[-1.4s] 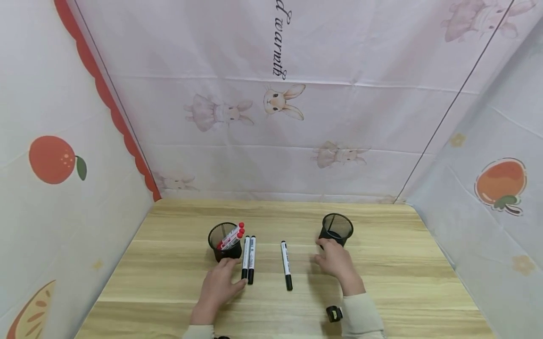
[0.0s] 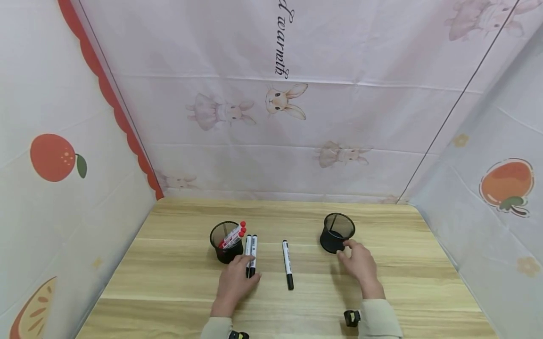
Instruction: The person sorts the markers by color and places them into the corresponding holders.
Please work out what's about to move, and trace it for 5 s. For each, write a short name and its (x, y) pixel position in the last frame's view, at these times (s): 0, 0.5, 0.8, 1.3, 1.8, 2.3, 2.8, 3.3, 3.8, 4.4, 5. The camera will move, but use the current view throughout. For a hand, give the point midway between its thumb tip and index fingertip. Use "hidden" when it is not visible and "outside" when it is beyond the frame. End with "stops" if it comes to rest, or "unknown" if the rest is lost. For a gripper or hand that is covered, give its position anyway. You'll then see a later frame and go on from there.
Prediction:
white marker with black cap: (248, 252) (249, 252) (248, 254) (247, 257) (247, 256) (247, 256) (248, 255) (248, 255) (250, 254) (255, 254) (262, 250)
right hand: (337, 246) (344, 239) (342, 234) (339, 232) (338, 229) (334, 231) stops

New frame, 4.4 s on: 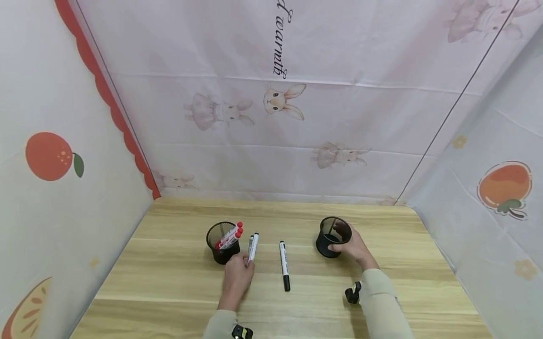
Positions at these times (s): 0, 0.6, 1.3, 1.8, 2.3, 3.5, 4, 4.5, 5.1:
white marker with black cap: (251, 255) (258, 252) (268, 250) (272, 246) (279, 241) (297, 233) (303, 228) (307, 225) (312, 224)
left hand: (247, 258) (253, 255) (265, 251) (270, 247) (276, 241) (293, 230) (298, 226) (303, 223) (308, 223)

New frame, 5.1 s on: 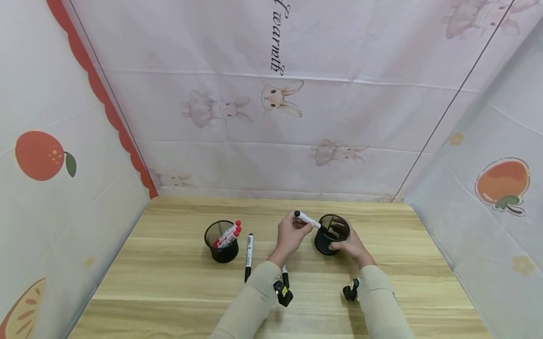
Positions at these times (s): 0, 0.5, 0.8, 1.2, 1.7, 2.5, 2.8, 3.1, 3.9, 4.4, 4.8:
white marker with black cap: (311, 222) (316, 222) (318, 223) (322, 226) (324, 227) (326, 230) stops
left hand: (306, 221) (310, 220) (311, 220) (315, 221) (317, 223) (320, 226) (318, 227) (318, 227) (307, 235) (298, 236) (296, 237)

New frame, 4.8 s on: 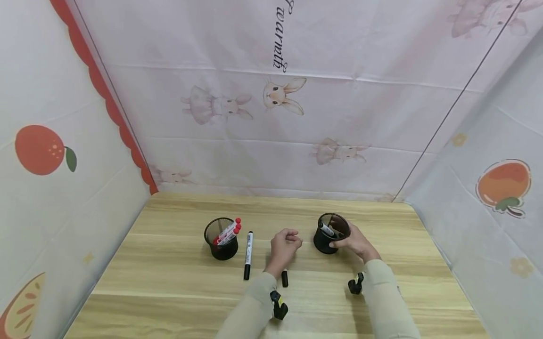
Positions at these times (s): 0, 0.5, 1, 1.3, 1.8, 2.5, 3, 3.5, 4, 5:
white marker with black cap: (284, 275) (284, 275) (284, 275) (284, 275) (285, 262) (284, 261) (289, 256) (295, 250) (301, 239) (306, 227)
left hand: (296, 236) (292, 236) (282, 237) (279, 240) (280, 245) (280, 246) (283, 238) (286, 232) (289, 226) (295, 220)

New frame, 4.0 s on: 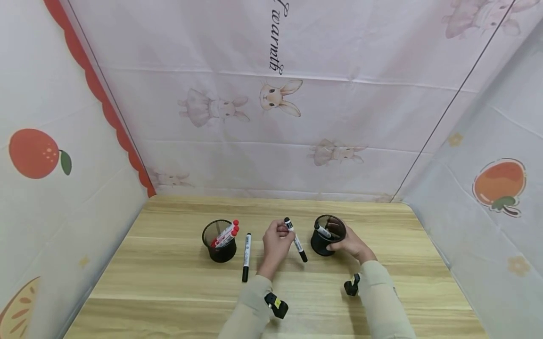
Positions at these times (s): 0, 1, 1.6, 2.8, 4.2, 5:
white marker with black cap: (297, 240) (302, 228) (307, 224) (317, 227) (323, 231) (323, 232)
left hand: (287, 227) (292, 222) (296, 220) (306, 222) (310, 226) (301, 234)

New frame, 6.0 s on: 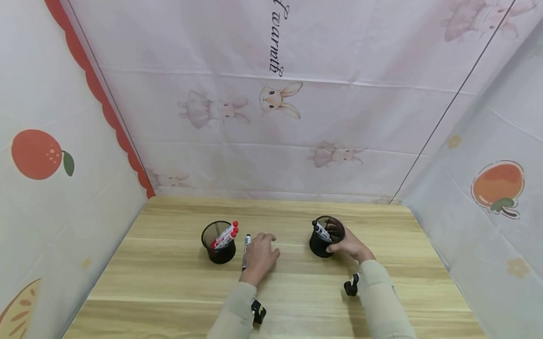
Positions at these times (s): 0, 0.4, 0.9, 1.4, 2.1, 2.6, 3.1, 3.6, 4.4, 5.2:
white marker with black cap: (246, 257) (246, 257) (250, 244) (252, 242) (255, 255) (268, 254) (271, 249) (274, 246) (289, 243) (301, 237)
left hand: (273, 244) (267, 247) (256, 249) (250, 251) (255, 249) (267, 242) (270, 237) (274, 232) (284, 230) (289, 227)

